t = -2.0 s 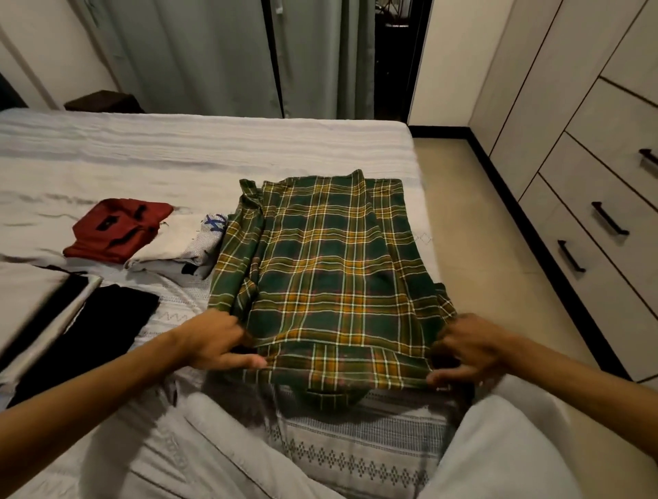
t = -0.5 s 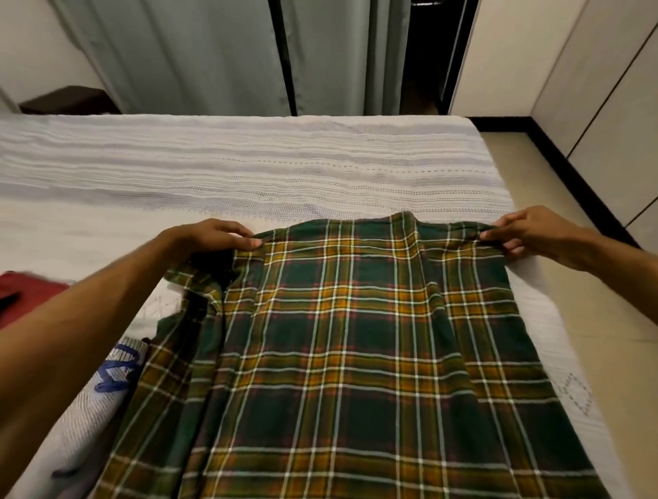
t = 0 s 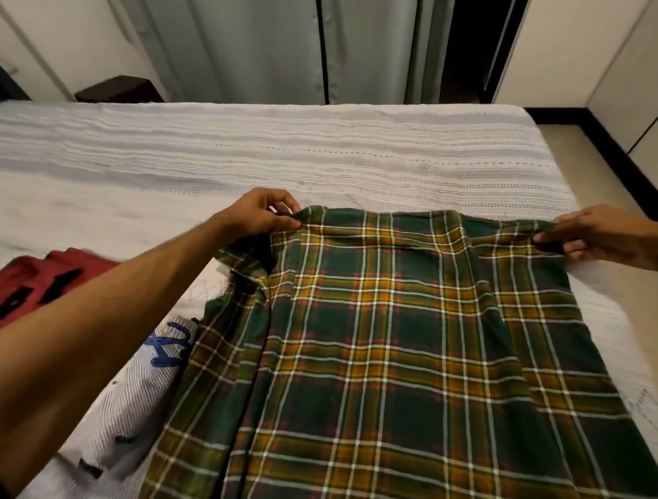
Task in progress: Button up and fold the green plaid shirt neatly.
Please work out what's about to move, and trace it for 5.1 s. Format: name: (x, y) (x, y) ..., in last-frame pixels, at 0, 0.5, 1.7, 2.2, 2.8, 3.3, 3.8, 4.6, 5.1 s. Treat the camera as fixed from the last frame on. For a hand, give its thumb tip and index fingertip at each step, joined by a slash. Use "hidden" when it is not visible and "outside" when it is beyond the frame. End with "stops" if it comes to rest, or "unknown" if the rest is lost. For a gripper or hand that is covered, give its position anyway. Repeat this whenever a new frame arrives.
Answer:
green plaid shirt: (386, 381) (398, 379) (392, 377) (393, 387) (383, 371) (383, 358) (401, 382) (407, 405) (417, 487)
left hand: (297, 225)/(296, 217) (322, 228)/(319, 221) (320, 235)/(310, 236) (291, 216)/(276, 221) (282, 227)/(272, 226) (277, 205)/(273, 195) (284, 257)/(266, 247) (236, 312)/(231, 321) outside
right hand: (539, 246)/(547, 251) (558, 231)/(544, 237) (552, 240)/(560, 247) unknown

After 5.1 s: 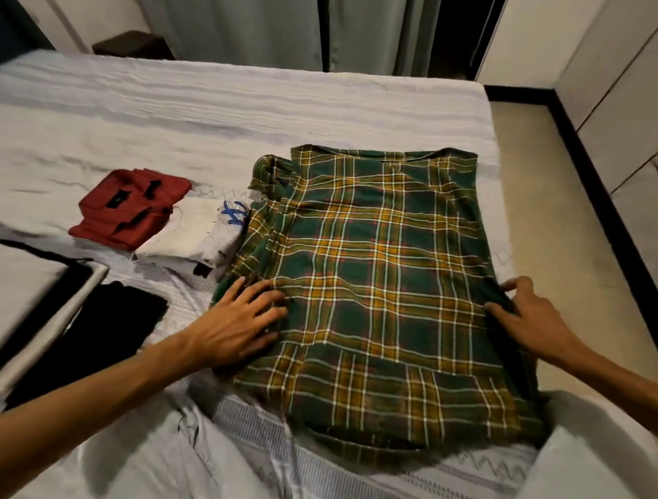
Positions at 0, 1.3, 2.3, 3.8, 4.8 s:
green plaid shirt: (375, 273) (377, 266) (348, 247) (362, 265) (365, 246)
left hand: (275, 332)/(278, 311) (276, 258)/(267, 249) (255, 247)/(253, 259) (480, 306)/(479, 283) (527, 314)/(536, 308)
right hand: (486, 301)/(498, 291) (416, 191)/(417, 187) (323, 154)/(308, 154) (464, 192)/(476, 188) (474, 155)/(475, 150)

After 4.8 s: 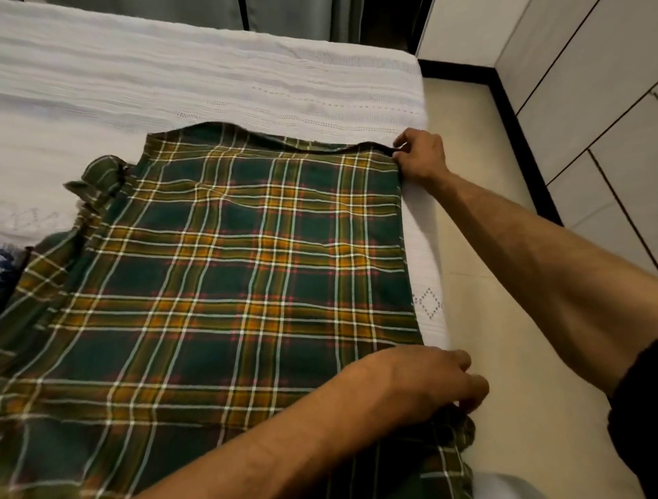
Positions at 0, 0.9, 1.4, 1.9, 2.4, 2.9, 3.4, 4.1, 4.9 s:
green plaid shirt: (242, 293) (200, 426) (185, 433) (166, 468) (144, 484) (182, 403) (175, 383) (155, 370) (202, 318)
left hand: (455, 406)/(468, 391) outside outside outside outside outside outside outside (65, 362)/(47, 328)
right hand: (397, 151)/(399, 144) outside outside outside outside outside/(238, 486) outside/(4, 312) outside/(64, 274) (121, 216)/(96, 207)

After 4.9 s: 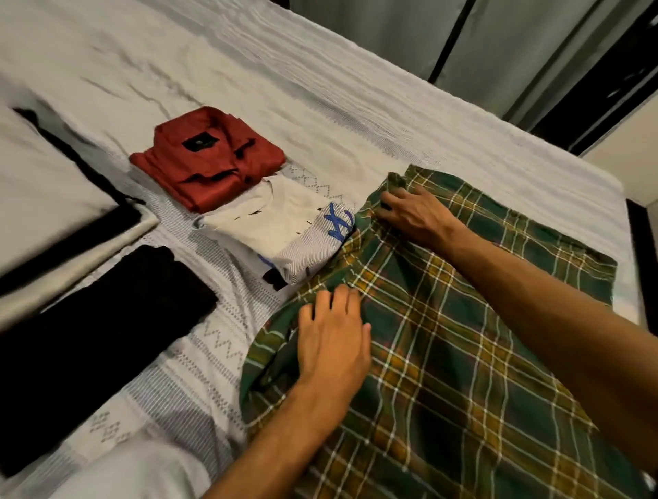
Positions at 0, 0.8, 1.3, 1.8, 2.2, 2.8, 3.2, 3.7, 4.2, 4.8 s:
green plaid shirt: (463, 334) (454, 322) (456, 320) (496, 333) (510, 338) (511, 343) (511, 349) (506, 343) (507, 330) (505, 331)
left hand: (370, 318)/(355, 286) (355, 300)/(340, 295) (365, 295)/(337, 297) (432, 368)/(432, 344) (457, 382)/(453, 375) (465, 394)/(450, 391) (464, 391)/(455, 392) (460, 419)/(452, 402) (458, 408)/(450, 398) (457, 410)/(452, 403)
right hand: (395, 222)/(378, 207) (415, 195)/(404, 182) (432, 158)/(433, 153) (482, 189)/(480, 183) (493, 204)/(485, 191) (491, 216)/(487, 204) (491, 215)/(489, 204) (473, 189)/(481, 197) (439, 205)/(441, 202) (461, 176)/(472, 175)

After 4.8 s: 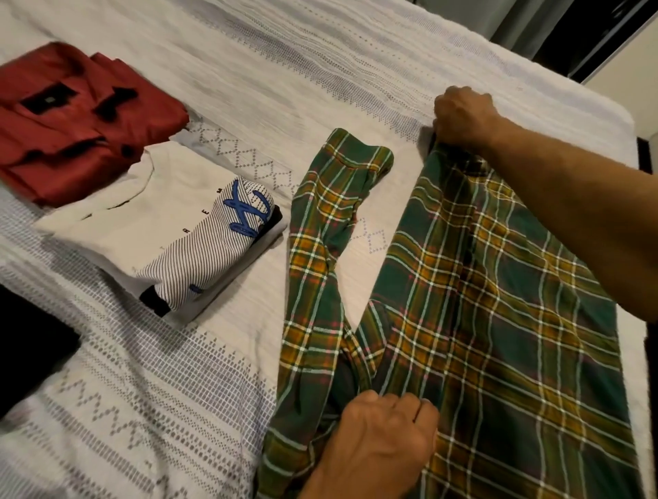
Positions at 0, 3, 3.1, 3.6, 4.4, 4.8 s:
green plaid shirt: (483, 329) (474, 368) (473, 369) (468, 364) (503, 464) outside
left hand: (420, 439)/(413, 431) (433, 418)/(421, 419) (434, 420)/(422, 421) (431, 417)/(418, 422) outside outside
right hand: (434, 122)/(448, 120) (424, 124)/(420, 102) (419, 177)/(407, 146) (430, 167)/(440, 143) (287, 285)/(326, 276) (465, 369)/(455, 324)

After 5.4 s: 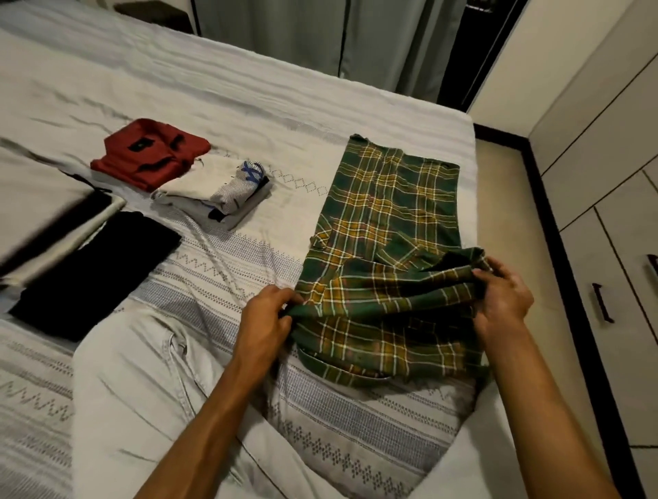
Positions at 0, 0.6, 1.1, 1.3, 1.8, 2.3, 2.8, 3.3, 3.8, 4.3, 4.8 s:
green plaid shirt: (389, 252) (393, 256) (398, 264) (397, 267) (402, 265) (402, 264) (401, 264) (404, 264) (398, 256) (387, 233) (386, 243)
left hand: (285, 317)/(303, 301) (285, 321)/(303, 305) (279, 327)/(302, 306) (280, 328)/(301, 308) (278, 327)/(299, 307) (275, 332)/(302, 309) (282, 334)/(304, 288) (355, 292)/(355, 258) (363, 314)/(359, 279) (338, 230)/(349, 258) (344, 269)/(349, 277)
right hand: (473, 272)/(489, 256) (520, 320)/(517, 317) (572, 323)/(550, 322) (553, 315)/(543, 309) (597, 299)/(568, 297) (563, 303)/(549, 297) (579, 325)/(554, 315) (582, 313)/(559, 300) (562, 224)/(539, 227) (355, 155)/(360, 174) (368, 183)/(384, 188)

